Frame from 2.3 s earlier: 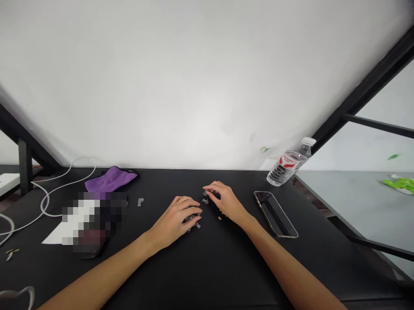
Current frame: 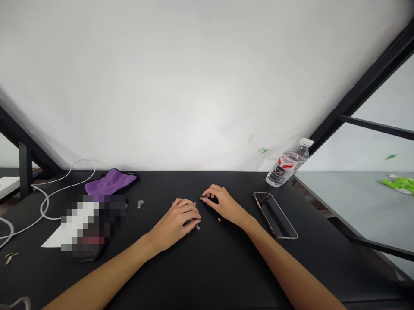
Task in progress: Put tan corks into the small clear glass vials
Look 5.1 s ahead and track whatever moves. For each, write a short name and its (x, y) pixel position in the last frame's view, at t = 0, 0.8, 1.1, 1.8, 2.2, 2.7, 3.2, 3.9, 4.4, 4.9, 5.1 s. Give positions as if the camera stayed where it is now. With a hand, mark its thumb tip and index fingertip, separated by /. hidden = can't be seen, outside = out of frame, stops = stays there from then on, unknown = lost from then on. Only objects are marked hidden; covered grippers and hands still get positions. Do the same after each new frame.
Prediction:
small clear glass vial: (195, 203) (201, 196) (204, 198) stops
left hand: (199, 221)/(203, 221) (200, 223)/(206, 221) (199, 222)/(205, 216) (191, 210)/(199, 206) stops
right hand: (203, 199)/(202, 198) (208, 198)/(202, 194) (213, 193)/(209, 191) (216, 197)/(218, 201) (215, 202)/(220, 204) (216, 202)/(223, 205) (215, 203)/(222, 206) (215, 206)/(221, 208) (213, 208)/(220, 209) (213, 205)/(218, 207) (220, 215)/(221, 215)

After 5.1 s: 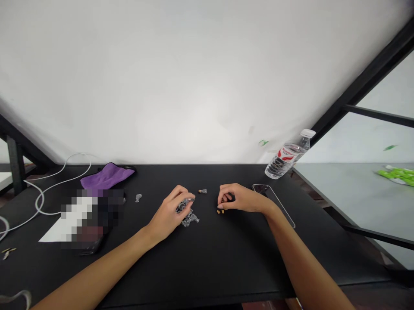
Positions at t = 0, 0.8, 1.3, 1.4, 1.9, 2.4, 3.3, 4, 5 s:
small clear glass vial: (192, 199) (192, 197) (193, 200) (194, 200) (196, 203) (198, 205) (203, 193) (201, 196) (201, 196)
small tan cork: (219, 208) (204, 201) stops
small tan cork: hidden (213, 200) (200, 201) (199, 201) (198, 204) (199, 205) hidden hidden hidden
left hand: (190, 201)/(196, 199) (190, 201)/(195, 196) (192, 204)/(196, 199) (193, 205)/(197, 200) (195, 208)/(197, 203) (195, 209)/(200, 206) (190, 200)/(196, 198) (193, 204)/(198, 206) (194, 205)/(199, 209)
right hand: (219, 207)/(221, 207) (215, 201)/(217, 200) (201, 203)/(202, 200) (200, 203)/(201, 201) (199, 204)/(202, 204) (198, 202)/(201, 203) (206, 194)/(205, 194) (204, 196)/(203, 197) (207, 197)/(208, 199)

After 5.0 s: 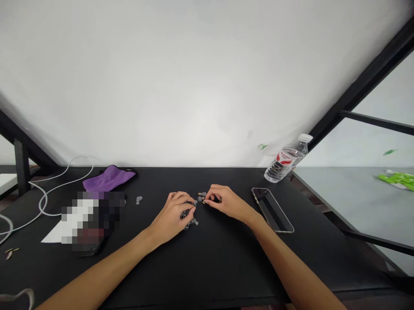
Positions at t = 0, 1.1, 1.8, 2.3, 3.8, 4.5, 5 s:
small clear glass vial: hidden hidden (200, 212) (201, 213) (196, 203) (197, 203) (203, 199)
left hand: (194, 208)/(198, 212) (196, 218)/(199, 210) (198, 217)/(205, 217) (201, 223)/(206, 221) (193, 209)/(196, 203) (194, 210)/(197, 203) (191, 207)/(195, 202)
right hand: (206, 201)/(207, 203) (205, 203)/(205, 204) (207, 204)/(206, 205) (206, 201)/(204, 203) (198, 203)/(197, 205) (202, 202)/(201, 202) (206, 199)/(206, 200)

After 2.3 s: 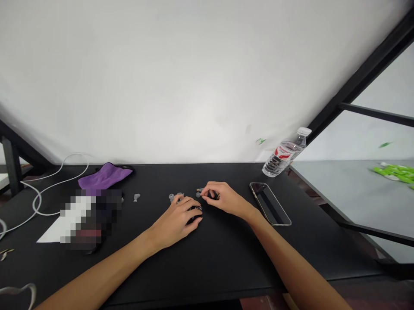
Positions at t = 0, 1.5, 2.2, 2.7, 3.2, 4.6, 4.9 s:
small clear glass vial: (200, 208) (194, 199) (196, 199) (201, 195) (198, 196) hidden hidden
small clear glass vial: hidden hidden hidden hidden (204, 203) (194, 199) (198, 197)
left hand: (200, 218)/(205, 216) (191, 205)/(194, 199) (193, 206)/(195, 199) (189, 203)/(194, 199) stops
right hand: (204, 197)/(202, 198) (197, 199)/(196, 201) (200, 198)/(199, 198) (204, 195)/(205, 195) (204, 201)/(201, 202) (197, 201)/(196, 198) (202, 200)/(202, 200)

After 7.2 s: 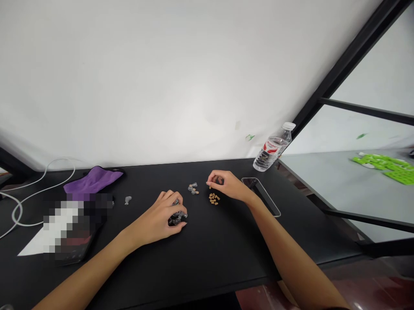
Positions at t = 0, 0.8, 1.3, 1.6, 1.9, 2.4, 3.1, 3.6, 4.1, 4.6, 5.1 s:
small clear glass vial: hidden (185, 204) (182, 200) (184, 200) (184, 201) (184, 202) (199, 181) (198, 187) stops
small tan cork: (208, 183) (203, 183) (188, 199) (187, 199) (186, 201) (186, 201) (201, 179) hidden hidden hidden hidden
left hand: (183, 219)/(186, 216) (183, 206)/(187, 203) (182, 200)/(183, 200) (184, 203)/(183, 201) (185, 206)/(182, 204) (185, 206)/(182, 210) (183, 205)/(183, 203) (183, 210)/(185, 209) (185, 209)/(188, 210) (175, 178)/(177, 174) (190, 180)/(193, 181)
right hand: (208, 182)/(209, 184) (203, 182)/(205, 184) (188, 199)/(188, 199) (187, 201)/(187, 198) (187, 201)/(187, 199) (186, 201)/(187, 200) (203, 179)/(204, 180) (202, 187)/(203, 189) (203, 182)/(202, 185) stops

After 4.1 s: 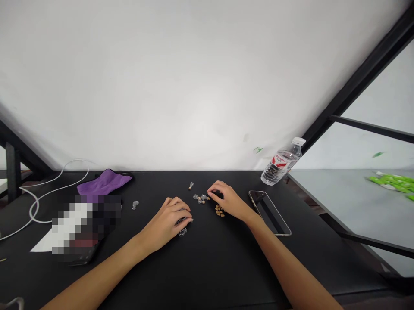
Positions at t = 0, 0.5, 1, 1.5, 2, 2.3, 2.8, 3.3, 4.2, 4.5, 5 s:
small clear glass vial: (191, 185) (191, 185) (202, 191) (192, 183) stops
small clear glass vial: hidden hidden hidden hidden (193, 220) (193, 204) (195, 202) (196, 204) (197, 207) (198, 208) (202, 205)
small tan cork: hidden hidden hidden hidden (215, 198) (216, 198) (200, 201) (199, 202) (199, 206) (200, 207) (205, 204)
left hand: (192, 218)/(194, 221) (182, 186)/(184, 182) (197, 189)/(199, 190) (194, 201)/(196, 200) (192, 220)/(194, 220) (192, 204)/(194, 203) (194, 205)/(195, 203) (196, 208)/(198, 206) (197, 209)/(199, 209) (197, 210)/(199, 210) (186, 205)/(189, 205)
right hand: (210, 192)/(209, 195) (211, 191)/(209, 194) (213, 191)/(210, 193) (217, 187)/(215, 190) (215, 197)/(217, 199) (218, 198)/(217, 199) (203, 203)/(201, 201) (201, 203)/(198, 203) (201, 204)/(199, 205) (200, 204)/(199, 206) (204, 203)/(206, 205)

